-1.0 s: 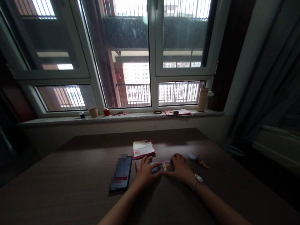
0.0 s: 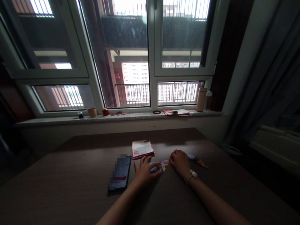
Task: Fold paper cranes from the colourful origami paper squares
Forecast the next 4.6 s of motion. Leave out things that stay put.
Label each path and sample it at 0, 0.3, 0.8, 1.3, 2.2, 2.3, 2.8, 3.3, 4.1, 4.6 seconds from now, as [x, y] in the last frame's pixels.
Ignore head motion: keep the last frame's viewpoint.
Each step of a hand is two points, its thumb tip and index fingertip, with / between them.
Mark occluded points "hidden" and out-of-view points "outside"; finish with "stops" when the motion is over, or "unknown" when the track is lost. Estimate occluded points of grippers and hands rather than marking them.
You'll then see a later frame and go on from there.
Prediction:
left hand: [161, 172]/[159, 164] [161, 172]/[159, 165] [161, 175]/[161, 166] [161, 178]/[161, 168] [160, 173]/[159, 168] [160, 175]/[160, 168] [161, 172]/[161, 168] [160, 175]/[160, 167] [157, 163]/[157, 158] [156, 169]/[160, 163]
right hand: [171, 158]/[171, 159] [173, 157]/[171, 155] [167, 167]/[162, 165] [167, 168]/[162, 163] [166, 169]/[163, 164] [166, 169]/[163, 164] [165, 170]/[163, 162] [164, 172]/[164, 163] [167, 162]/[165, 163] [168, 163]/[165, 160]

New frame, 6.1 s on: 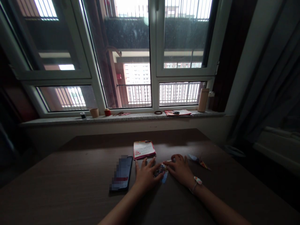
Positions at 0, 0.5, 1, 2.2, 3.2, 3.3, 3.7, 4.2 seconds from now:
right hand: [167, 167]/[164, 162] [168, 166]/[169, 159] [169, 164]/[168, 157] [167, 174]/[164, 166] [167, 163]/[169, 164] [167, 163]/[169, 164] [166, 164]/[168, 164] [166, 165]/[166, 165]

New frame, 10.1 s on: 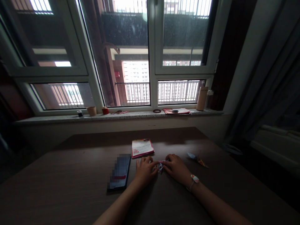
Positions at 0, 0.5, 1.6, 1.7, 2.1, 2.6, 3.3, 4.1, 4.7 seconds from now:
right hand: [164, 166]/[161, 163] [163, 165]/[161, 163] [168, 161]/[166, 160] [168, 160]/[165, 159] [171, 158]/[168, 158] [168, 162]/[166, 162] [164, 163]/[162, 162] [169, 160]/[168, 158] [166, 163]/[165, 161]

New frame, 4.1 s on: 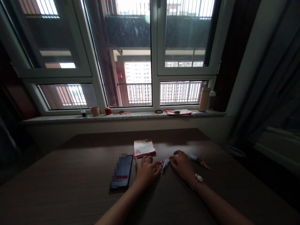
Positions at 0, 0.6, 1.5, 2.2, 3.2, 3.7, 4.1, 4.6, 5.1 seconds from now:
right hand: [171, 160]/[170, 159] [168, 164]/[167, 162] [166, 163]/[167, 162] [165, 165]/[162, 164] stops

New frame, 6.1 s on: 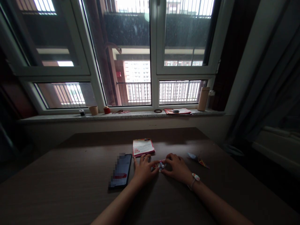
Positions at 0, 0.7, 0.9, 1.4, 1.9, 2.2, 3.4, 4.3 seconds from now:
right hand: [162, 171]/[163, 163] [161, 171]/[163, 163] [161, 173]/[164, 164] [162, 169]/[163, 164] [163, 176]/[163, 163] [164, 166]/[163, 162] [166, 168]/[162, 164] [168, 157]/[167, 155]

